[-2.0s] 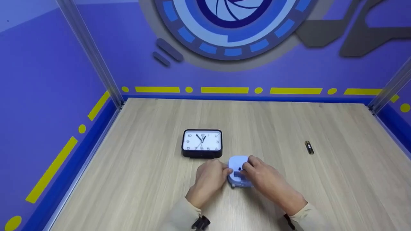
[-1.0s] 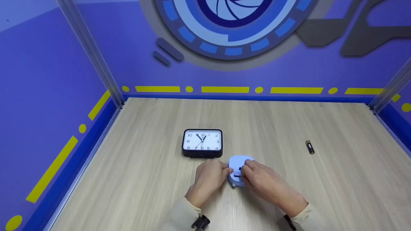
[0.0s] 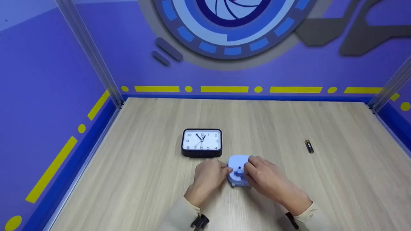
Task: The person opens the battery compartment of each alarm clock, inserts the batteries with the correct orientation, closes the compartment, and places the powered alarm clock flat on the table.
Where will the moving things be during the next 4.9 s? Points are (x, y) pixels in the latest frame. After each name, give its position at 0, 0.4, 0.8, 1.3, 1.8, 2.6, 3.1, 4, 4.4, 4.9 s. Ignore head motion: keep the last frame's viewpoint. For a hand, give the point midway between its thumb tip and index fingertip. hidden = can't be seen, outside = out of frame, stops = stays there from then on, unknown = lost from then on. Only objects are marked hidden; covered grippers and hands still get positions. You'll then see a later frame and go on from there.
light blue battery cover: (241, 171) (248, 164) (260, 156) (264, 155) (266, 157) (267, 160) (269, 161) stops
right hand: (249, 176) (255, 170) (267, 161) (271, 160) (275, 160) (275, 165) (275, 164) (291, 152) (304, 148) (312, 148)

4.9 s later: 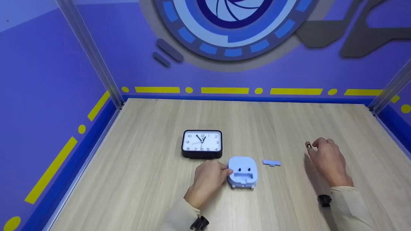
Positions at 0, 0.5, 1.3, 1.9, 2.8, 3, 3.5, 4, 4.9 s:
black and gold AA battery: (309, 146) (310, 147) (307, 150) (307, 150) (299, 152) (297, 153) (294, 154) (289, 150) (272, 154)
right hand: (312, 150) (315, 153) (316, 157) (313, 158) (305, 158) (303, 159) (300, 158) (295, 156) (277, 159)

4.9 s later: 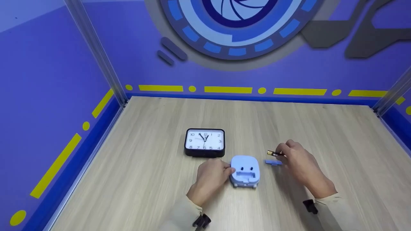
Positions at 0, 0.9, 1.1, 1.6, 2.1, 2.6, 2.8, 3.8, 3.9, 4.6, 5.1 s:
black and gold AA battery: (275, 153) (257, 165) (253, 168) (248, 173) stops
right hand: (280, 158) (261, 169) (257, 171) (253, 176) (253, 175) (250, 176) (250, 176) (256, 172) (259, 172) (261, 176) (259, 177)

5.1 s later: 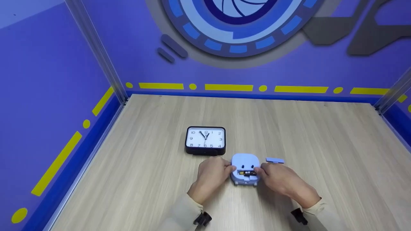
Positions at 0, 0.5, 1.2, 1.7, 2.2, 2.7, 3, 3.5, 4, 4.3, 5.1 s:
right hand: (260, 175) (259, 174) (258, 174) (259, 175) (258, 175) (258, 176) (258, 176) (269, 168) (278, 163) stops

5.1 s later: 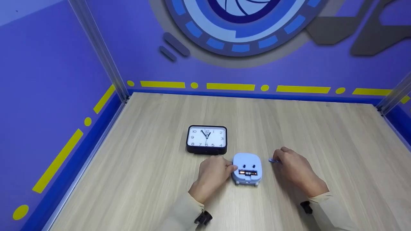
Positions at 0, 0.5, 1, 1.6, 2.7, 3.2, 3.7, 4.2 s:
light blue battery cover: (273, 160) (272, 160) (270, 160) (268, 158) (255, 164) (249, 168) (245, 171) (243, 172)
right hand: (279, 164) (278, 163) (279, 163) (278, 163) (264, 169) (258, 174) (254, 177) (250, 177)

